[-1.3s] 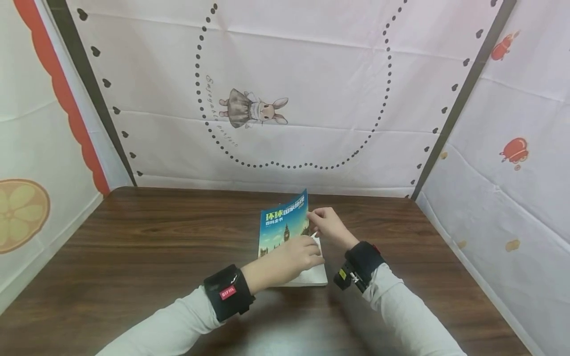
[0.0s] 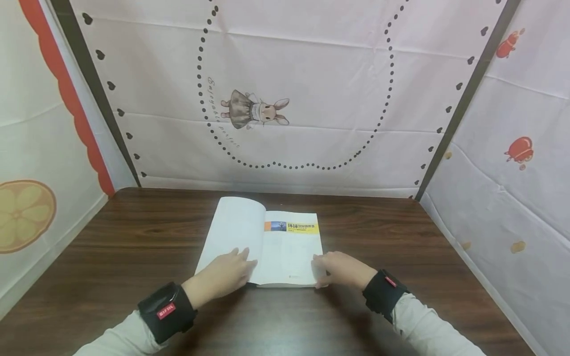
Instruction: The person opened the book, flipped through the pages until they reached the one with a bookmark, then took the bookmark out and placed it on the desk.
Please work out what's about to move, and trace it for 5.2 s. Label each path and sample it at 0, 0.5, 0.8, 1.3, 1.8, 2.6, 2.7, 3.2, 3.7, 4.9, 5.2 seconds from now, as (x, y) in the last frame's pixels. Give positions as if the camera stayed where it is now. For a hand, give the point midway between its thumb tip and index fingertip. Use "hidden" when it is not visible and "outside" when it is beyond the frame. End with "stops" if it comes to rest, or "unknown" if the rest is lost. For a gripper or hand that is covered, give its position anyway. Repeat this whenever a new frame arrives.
left hand: (242, 265) (251, 271) (258, 271) (254, 265) (227, 238) (241, 263) (242, 268) (245, 266) (248, 275) (224, 243) (212, 232)
right hand: (303, 275) (306, 268) (299, 254) (287, 241) (298, 259) (301, 268) (301, 267) (306, 266) (295, 246) (298, 262) (299, 272)

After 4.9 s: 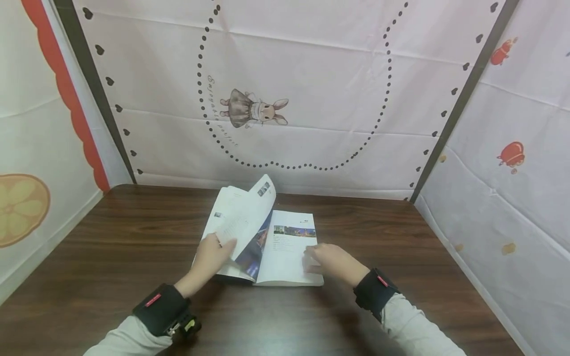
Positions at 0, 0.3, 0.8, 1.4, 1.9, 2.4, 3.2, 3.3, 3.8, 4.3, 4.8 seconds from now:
left hand: (221, 241) (210, 230) (242, 266) (244, 260) (255, 273) (248, 260) (226, 227) (234, 236) (242, 256) (249, 255) (255, 261)
right hand: (294, 261) (295, 271) (297, 269) (303, 267) (292, 246) (290, 238) (298, 272) (298, 272) (298, 270) (302, 256) (286, 244)

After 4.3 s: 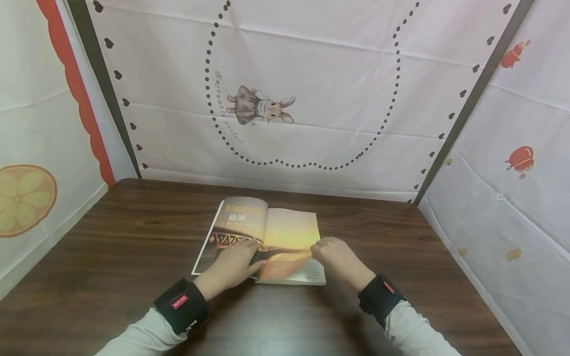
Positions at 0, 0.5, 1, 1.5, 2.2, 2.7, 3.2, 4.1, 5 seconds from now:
cream paper bookmark: hidden hidden (270, 249) (270, 249) (270, 249) (270, 249) (268, 248) (332, 251) (335, 256)
left hand: (253, 252) (258, 258) (248, 247) (223, 227) (238, 246) (240, 266) stops
right hand: (305, 255) (290, 243) (293, 238) (295, 268) (294, 272) (276, 248) (261, 246) (326, 252) (291, 266)

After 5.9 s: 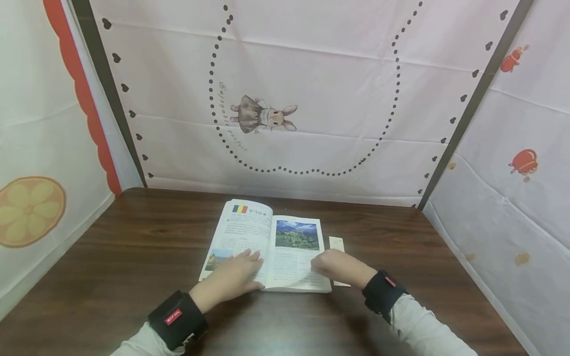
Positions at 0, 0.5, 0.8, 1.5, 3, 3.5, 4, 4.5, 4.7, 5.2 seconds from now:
left hand: (252, 271) (263, 276) (257, 264) (229, 234) (262, 271) (258, 265) (245, 247) (242, 242) (252, 263) (261, 278)
right hand: (302, 270) (292, 249) (296, 237) (299, 274) (293, 252) (289, 242) (299, 268) (300, 275) (302, 270) (297, 255)

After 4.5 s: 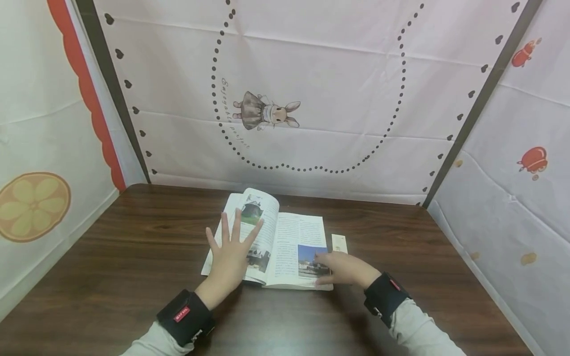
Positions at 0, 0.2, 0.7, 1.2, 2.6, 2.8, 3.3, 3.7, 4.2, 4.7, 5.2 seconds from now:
left hand: (244, 239) (254, 260) (262, 276) (261, 260) unknown
right hand: (302, 273) (304, 268) (299, 253) (299, 233) (303, 272) (303, 272) (306, 273) (303, 258) (285, 240) (302, 265) (305, 271)

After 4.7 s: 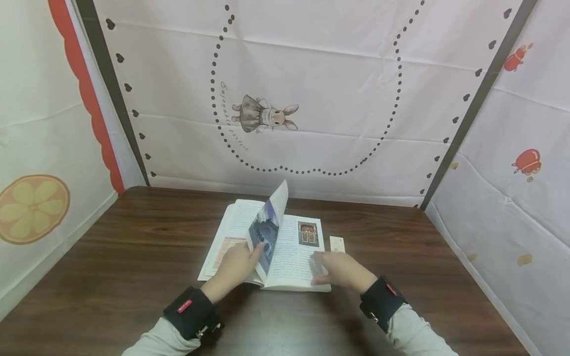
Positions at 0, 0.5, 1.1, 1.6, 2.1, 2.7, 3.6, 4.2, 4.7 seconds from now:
left hand: (249, 248) (218, 231) (246, 267) (264, 272) (260, 265) (229, 235) (245, 262) stops
right hand: (300, 267) (304, 273) (305, 274) (294, 255) (285, 245) (301, 272) (291, 258) (270, 248) (271, 248)

